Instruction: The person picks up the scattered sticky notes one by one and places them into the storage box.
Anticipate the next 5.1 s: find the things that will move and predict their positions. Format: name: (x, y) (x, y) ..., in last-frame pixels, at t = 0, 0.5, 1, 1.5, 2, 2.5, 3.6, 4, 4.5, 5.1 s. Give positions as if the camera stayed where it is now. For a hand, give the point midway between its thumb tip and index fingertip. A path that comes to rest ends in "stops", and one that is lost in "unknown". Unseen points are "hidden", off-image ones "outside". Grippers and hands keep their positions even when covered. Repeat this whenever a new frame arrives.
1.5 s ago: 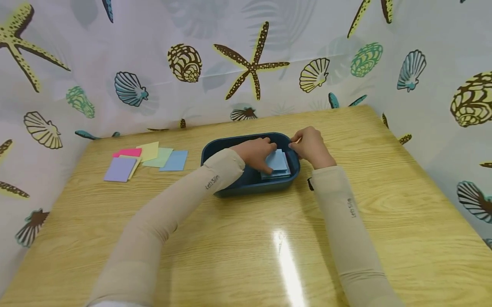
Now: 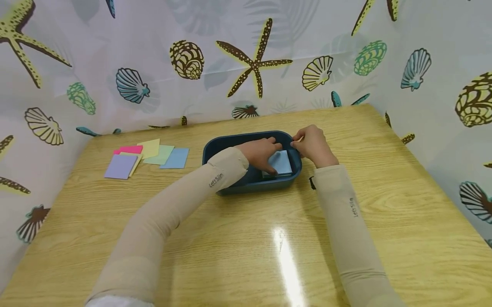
lavender sticky note pad: (121, 166) (121, 166) (121, 166) (124, 165) (126, 164) (129, 153) (267, 154) (280, 160) stops
left hand: (280, 162) (246, 140) (140, 144) (133, 161) (135, 161) (140, 155) (271, 154) (280, 160) (283, 162) (285, 162)

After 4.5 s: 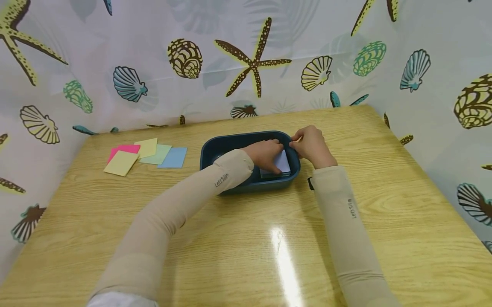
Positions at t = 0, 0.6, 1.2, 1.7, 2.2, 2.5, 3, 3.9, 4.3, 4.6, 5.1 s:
yellow sticky note pad: (121, 163) (121, 163) (121, 163) (121, 163) (119, 160) (119, 158) (119, 155) (213, 139) (240, 160) (246, 166) (249, 167)
left hand: (281, 162) (283, 162) (248, 137) (138, 150) (133, 160) (132, 159) (132, 157) (222, 139) (246, 161) (252, 167) (255, 169)

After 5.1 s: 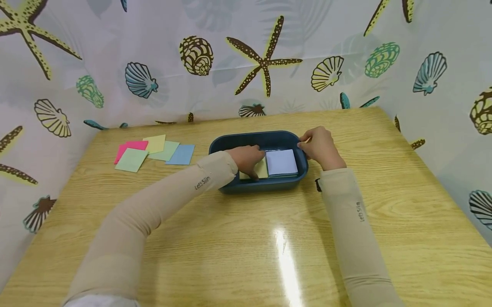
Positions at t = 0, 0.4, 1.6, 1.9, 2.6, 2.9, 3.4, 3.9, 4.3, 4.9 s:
light green sticky note pad: (131, 159) (131, 159) (131, 159) (134, 157) (135, 152) (148, 134) (230, 135) (254, 164) (261, 167) (261, 166)
left hand: (262, 168) (263, 168) (145, 152) (145, 159) (143, 153) (158, 140) (233, 139) (258, 164) (261, 170) (263, 169)

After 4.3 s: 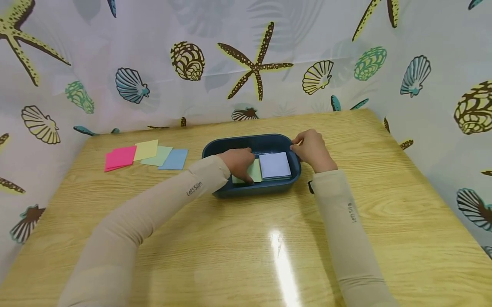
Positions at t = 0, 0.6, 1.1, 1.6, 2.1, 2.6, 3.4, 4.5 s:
hot pink sticky note pad: (121, 157) (121, 157) (121, 157) (127, 153) (129, 152) (131, 155) (148, 134) (248, 170)
left hand: (254, 173) (256, 173) (247, 157) (154, 133) (137, 153) (136, 154) (153, 140) (249, 171)

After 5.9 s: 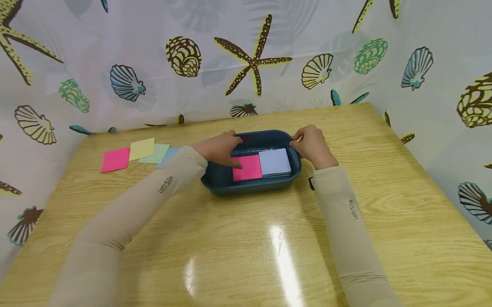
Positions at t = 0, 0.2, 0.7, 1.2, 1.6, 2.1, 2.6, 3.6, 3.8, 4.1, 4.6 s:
hot pink sticky note pad: (115, 159) (115, 159) (115, 159) (120, 155) (120, 157) (120, 159) (121, 158) (156, 123) (193, 127) (237, 149) (249, 165)
left hand: (244, 155) (223, 140) (135, 150) (128, 160) (127, 161) (126, 162) (127, 161) (160, 132) (193, 133) (234, 153) (245, 168)

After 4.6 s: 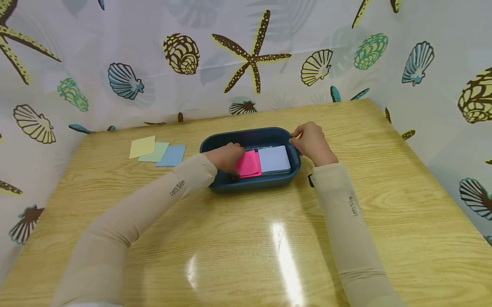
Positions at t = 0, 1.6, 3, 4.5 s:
yellow sticky note pad: (142, 147) (142, 147) (151, 144) (246, 164)
left hand: (244, 166) (172, 122) (158, 148) (246, 164)

